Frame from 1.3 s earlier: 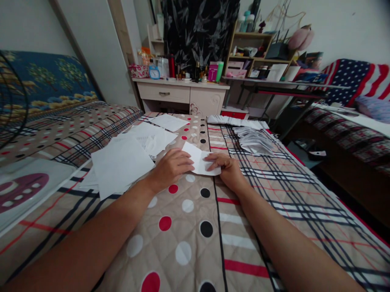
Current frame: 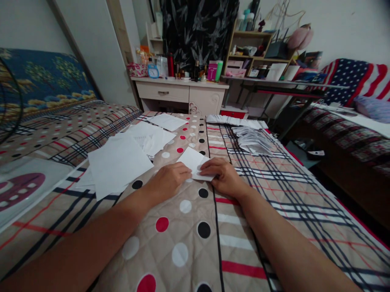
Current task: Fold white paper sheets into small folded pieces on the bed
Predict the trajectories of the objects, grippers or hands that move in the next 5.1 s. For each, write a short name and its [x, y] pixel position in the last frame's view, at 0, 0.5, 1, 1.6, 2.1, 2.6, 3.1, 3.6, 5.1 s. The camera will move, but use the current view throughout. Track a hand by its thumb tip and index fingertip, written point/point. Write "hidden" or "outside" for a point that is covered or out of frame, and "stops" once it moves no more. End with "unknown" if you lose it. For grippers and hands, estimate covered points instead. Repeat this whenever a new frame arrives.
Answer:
left hand: [184, 178]/[193, 178] [179, 187]/[193, 181] [180, 188]/[193, 181] [181, 187]/[194, 181] [180, 185]/[193, 179] [181, 186]/[194, 179] [181, 187]/[195, 178] [181, 188]/[195, 179] [185, 192]/[192, 189]
right hand: [210, 178]/[198, 176] [205, 167]/[202, 171] [207, 167]/[210, 170] [203, 165]/[208, 168] stops

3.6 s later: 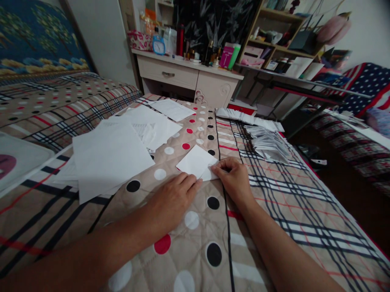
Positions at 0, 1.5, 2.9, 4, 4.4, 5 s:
folded white paper sheet: [198, 163] [197, 163] [211, 161] [207, 161] [209, 172] [195, 177]
left hand: [185, 193]/[202, 184] [190, 198]/[198, 195] [204, 176]/[206, 162] [191, 151]/[188, 160] [202, 167]/[197, 166] [195, 163]/[197, 161]
right hand: [214, 166]/[216, 170] [213, 166]/[215, 169] [223, 171]/[226, 171] [207, 172]/[206, 174] [206, 174]/[210, 168] [218, 167]/[220, 167]

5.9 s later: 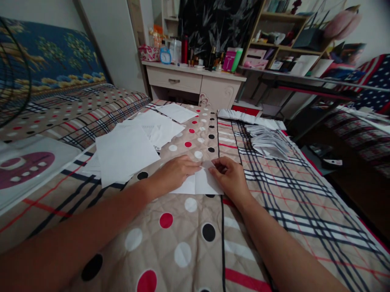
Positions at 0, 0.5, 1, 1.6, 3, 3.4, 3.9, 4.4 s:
left hand: [192, 172]/[206, 171] [192, 173]/[202, 171] [192, 171]/[198, 172] [192, 171]/[197, 170] [179, 177]/[191, 181] [177, 189]/[190, 184] [180, 189]/[189, 188] [181, 189]/[187, 190]
right hand: [211, 168]/[210, 166] [207, 176]/[202, 178] [205, 179]/[199, 183] [209, 172]/[208, 169] [209, 185]/[206, 189] [203, 182]/[203, 188] [199, 174]/[199, 177] [199, 172]/[199, 174]

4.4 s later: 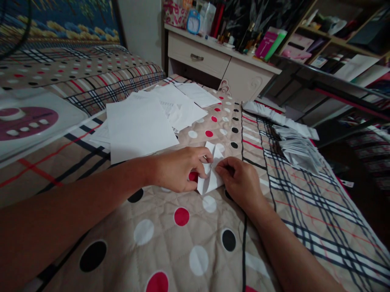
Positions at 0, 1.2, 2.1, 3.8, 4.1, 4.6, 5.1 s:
folded white paper sheet: [211, 171] [209, 171] [214, 162] [217, 167] [214, 171] [233, 172] [239, 191]
left hand: [200, 184]/[207, 186] [205, 172]/[208, 179] [204, 180]/[205, 182] [212, 178]/[210, 179] [216, 170]/[217, 161] [232, 168]/[225, 163] [244, 187]/[231, 181]
right hand: [220, 168]/[218, 169] [218, 168]/[217, 169] [217, 168]/[216, 169] [230, 172]/[234, 176] [226, 169]/[234, 173] [244, 160]/[255, 156] [250, 160]/[250, 165]

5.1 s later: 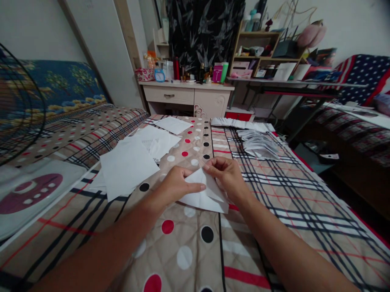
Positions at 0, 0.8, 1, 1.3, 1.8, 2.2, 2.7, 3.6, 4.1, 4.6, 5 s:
folded white paper sheet: [205, 191] [195, 180] [196, 182] [195, 185] [197, 183] [200, 180] [200, 177] [190, 197] [187, 190] [201, 178] [195, 153]
left hand: [207, 187]/[202, 186] [198, 177]/[191, 177] [199, 181]/[194, 179] [195, 185]/[194, 184] [198, 183]/[193, 187] [198, 182]/[192, 182] [188, 185]/[191, 180] [198, 167]/[186, 182] [192, 162]/[179, 177] [190, 162]/[184, 179] [193, 165]/[191, 168]
right hand: [202, 166]/[207, 170] [197, 178]/[203, 184] [196, 180]/[199, 184] [198, 181]/[201, 184] [200, 179]/[203, 181] [200, 182]/[201, 181] [201, 180]/[203, 180] [193, 197]/[196, 195] [197, 176]/[203, 184] [225, 151]/[225, 162] [200, 167]/[207, 159]

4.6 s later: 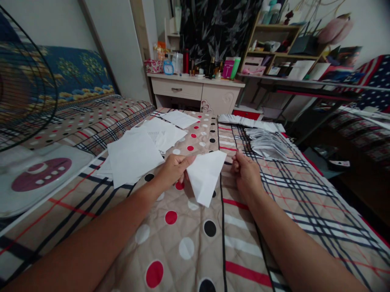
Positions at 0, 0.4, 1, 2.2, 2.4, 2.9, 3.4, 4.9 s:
folded white paper sheet: [206, 174] [202, 148] [204, 176] [206, 180] [205, 179] [205, 181] [205, 182] [199, 169]
left hand: [196, 157]/[189, 173] [200, 159]/[197, 163] [194, 175]/[192, 159] [203, 174]/[204, 167] [203, 173]/[206, 164] [202, 173]/[204, 168] [202, 171]/[203, 170] [200, 161]/[199, 163]
right hand: [233, 148]/[232, 159] [207, 162]/[213, 155] [216, 177]/[217, 167] [215, 172]/[208, 167] [214, 171]/[206, 166] [214, 171]/[208, 168] [213, 170]/[209, 170] [208, 162]/[209, 170]

